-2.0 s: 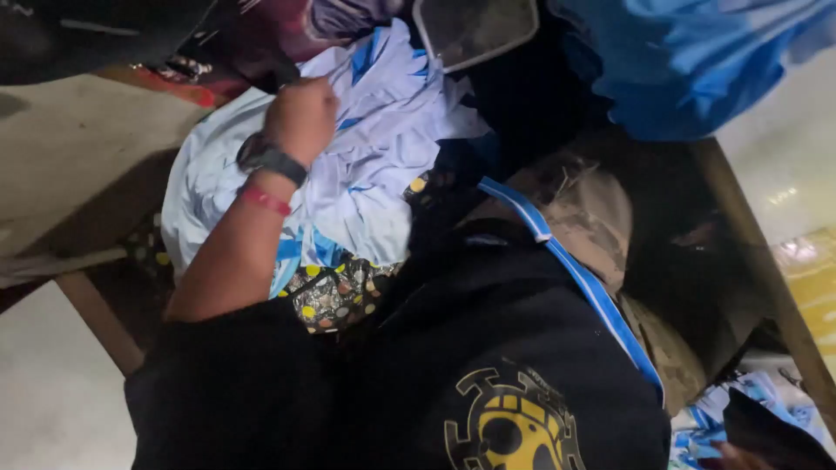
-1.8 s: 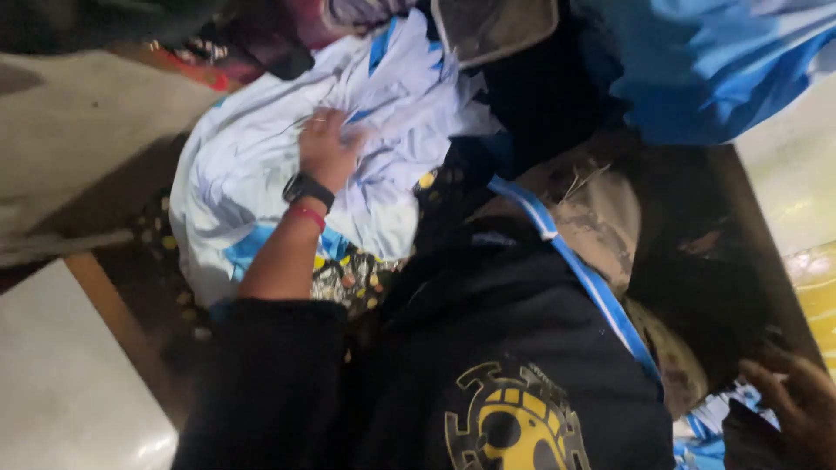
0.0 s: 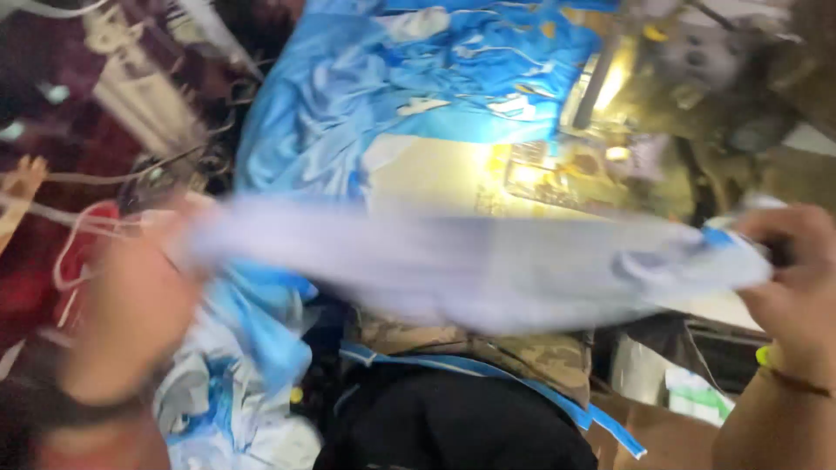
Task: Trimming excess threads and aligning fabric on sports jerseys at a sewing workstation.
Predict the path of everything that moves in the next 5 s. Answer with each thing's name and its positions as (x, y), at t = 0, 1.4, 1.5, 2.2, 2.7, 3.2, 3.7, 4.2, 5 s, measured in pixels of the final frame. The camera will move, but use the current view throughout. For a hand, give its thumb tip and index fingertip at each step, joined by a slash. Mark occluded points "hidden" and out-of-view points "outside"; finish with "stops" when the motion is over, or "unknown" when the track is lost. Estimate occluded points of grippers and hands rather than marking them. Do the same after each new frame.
blue and white sports jersey: (470, 261) (397, 164) (412, 155) (524, 131) (485, 129) (435, 128) (422, 199) (398, 175) (399, 166)
left hand: (225, 264)/(236, 230) (561, 247)/(568, 192) (569, 239)/(590, 200) (493, 107)/(549, 74) unknown
right hand: (710, 264)/(726, 264) (600, 248)/(602, 249) (608, 231)/(612, 231) (706, 214)/(722, 202) unknown

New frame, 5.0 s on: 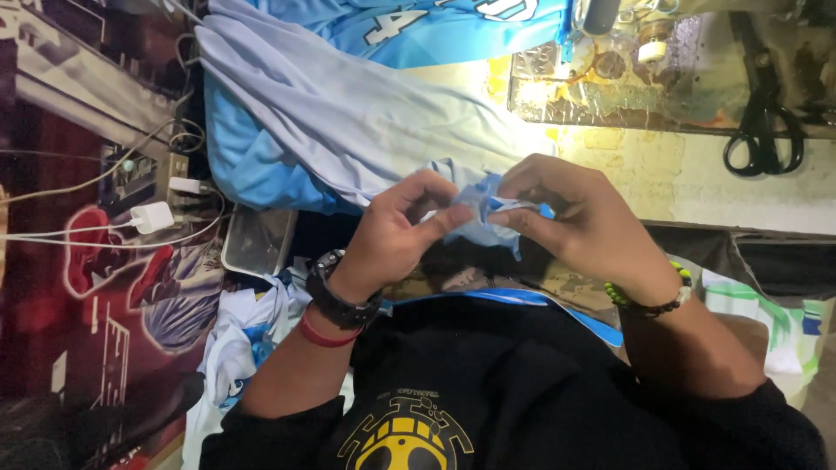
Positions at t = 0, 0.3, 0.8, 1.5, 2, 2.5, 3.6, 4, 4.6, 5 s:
blue and white sports jersey: (372, 131) (380, 124) (383, 119) (383, 117) (387, 121) (393, 123) (422, 130) (420, 131) (442, 127) (443, 124)
large black scissors: (762, 107) (762, 107) (762, 107) (762, 107) (762, 107) (762, 107) (776, 108) (734, 179) (612, 267) (609, 264)
left hand: (467, 215)/(460, 207) (459, 187)/(460, 190) (478, 188)/(481, 180) (472, 173)/(473, 170) (486, 184)/(489, 179) (487, 191)/(491, 185) (516, 194)/(523, 183) (529, 176)/(532, 167) (541, 187)/(550, 169) (528, 188)/(534, 174)
right hand: (494, 218)/(497, 204) (493, 207)/(498, 203) (488, 215)/(524, 203) (508, 192)/(508, 192) (512, 187)/(507, 190) (518, 194)/(512, 189) (763, 139)/(802, 115) (724, 213)/(720, 196) (605, 308)/(658, 306) (606, 308)/(649, 304)

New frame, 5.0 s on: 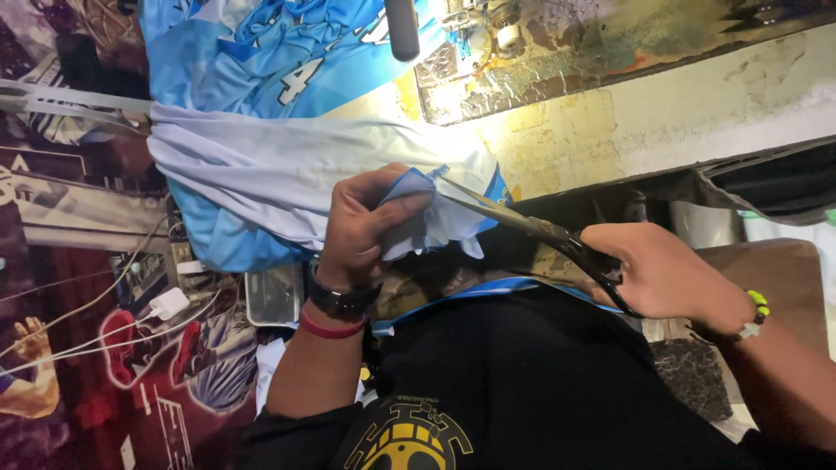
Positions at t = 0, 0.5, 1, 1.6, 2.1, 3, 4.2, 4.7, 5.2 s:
blue and white sports jersey: (320, 172) (327, 172) (325, 171) (289, 183) (264, 197) (316, 208) (460, 212) (648, 342) (355, 349)
large black scissors: (562, 240) (550, 242) (554, 240) (546, 236) (556, 239) (611, 261) (677, 57) stops
left hand: (425, 202)/(426, 188) (427, 206)/(433, 193) (428, 205)/(430, 183) (425, 203)/(433, 189) (427, 199)/(437, 182) (473, 296)/(485, 254) (221, 211)/(220, 210) (488, 352)/(496, 324) unknown
right hand: (581, 282)/(621, 268) (603, 264)/(616, 256) (611, 271)/(613, 266) (561, 269)/(604, 275) (562, 273)/(615, 278) (615, 286)/(613, 282) (780, 132)/(771, 126) (760, 249)/(815, 292) (796, 389)/(763, 356)

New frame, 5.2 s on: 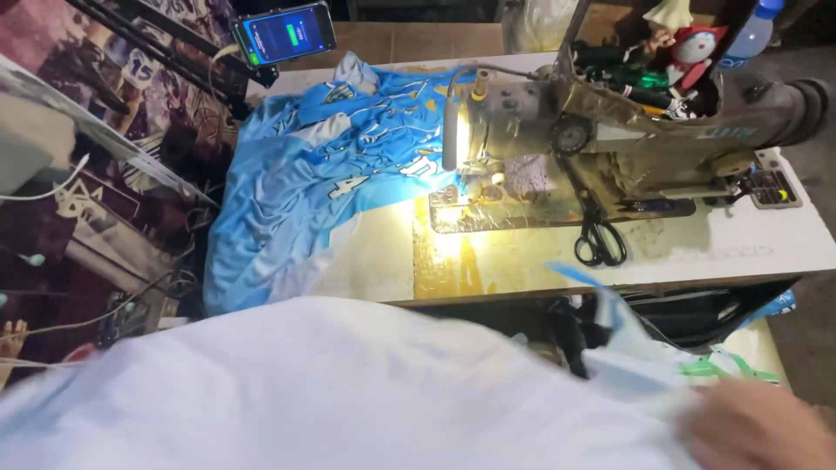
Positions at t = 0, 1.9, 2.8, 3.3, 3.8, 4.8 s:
blue and white sports jersey: (353, 385) (339, 228) stops
blue trim strip with white piping: (472, 375) (472, 375) (472, 375) (472, 375) (472, 375) (498, 393)
right hand: (690, 419)/(668, 403) (530, 249)/(535, 244) (535, 257)/(537, 250) (536, 257)/(537, 251) (564, 362)/(567, 353) (594, 380)/(575, 388)

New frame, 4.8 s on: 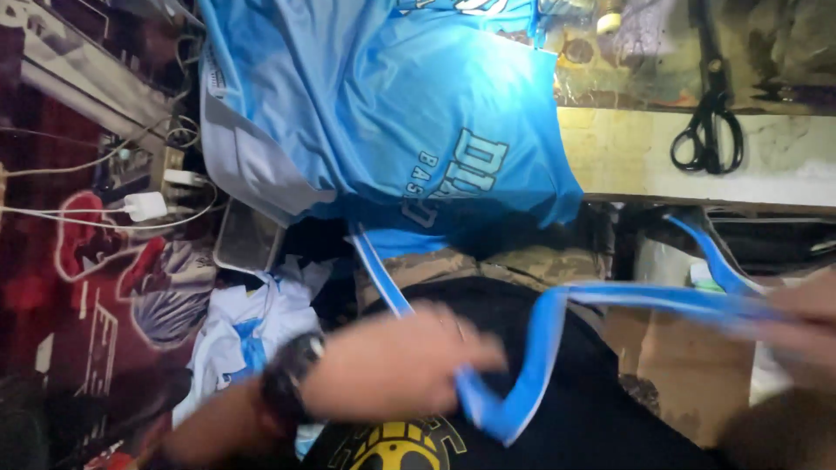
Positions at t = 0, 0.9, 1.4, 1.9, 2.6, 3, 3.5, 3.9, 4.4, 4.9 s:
blue trim strip with white piping: (549, 320) (564, 218) (537, 145) (533, 143) (520, 203) (512, 147) (500, 154) (547, 135) stops
left hand: (447, 391)/(482, 352) (438, 46)/(428, 18) unknown
right hand: (677, 324)/(644, 326) (620, 217)/(580, 199) (564, 130)/(571, 154) (566, 139)/(567, 152) (542, 197)/(554, 213) (523, 177)/(518, 179) (515, 188)/(510, 151) (543, 132)/(554, 144) stops

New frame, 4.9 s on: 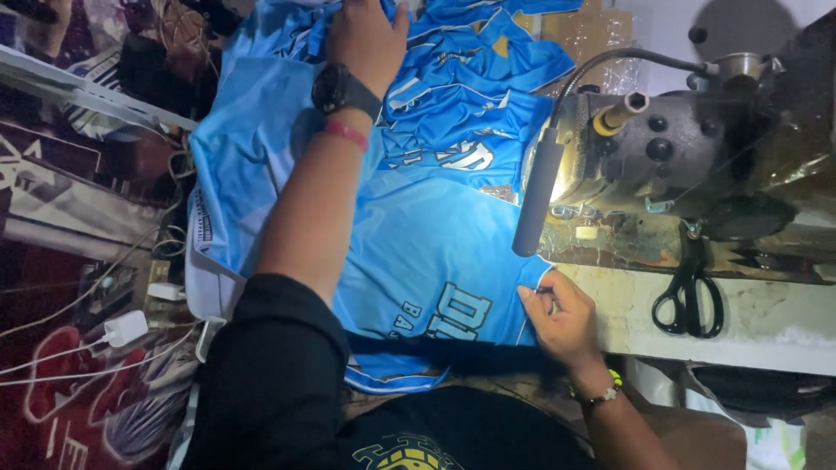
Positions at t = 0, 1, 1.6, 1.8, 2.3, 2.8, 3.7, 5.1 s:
blue and white sports jersey: (372, 242) (372, 242) (372, 242) (372, 242) (352, 236) (356, 224) stops
blue trim strip with white piping: (526, 287) (499, 372) (504, 343) (503, 306) (519, 284) (516, 287) (510, 294) (515, 284)
left hand: (402, 6)/outside (492, 356)/(491, 343) (511, 307)/(510, 305) (508, 246)/(511, 243) (518, 242)/(521, 239) (524, 240)/(528, 227) (513, 247)/(514, 216) (518, 239)/(519, 217)
right hand: (524, 291)/(535, 304) (507, 386)/(496, 384) (509, 386)/(498, 367) (515, 378)/(496, 345) (512, 343)/(501, 322) (528, 321)/(523, 299) (516, 263)/(521, 226) (767, 293)/(777, 261)

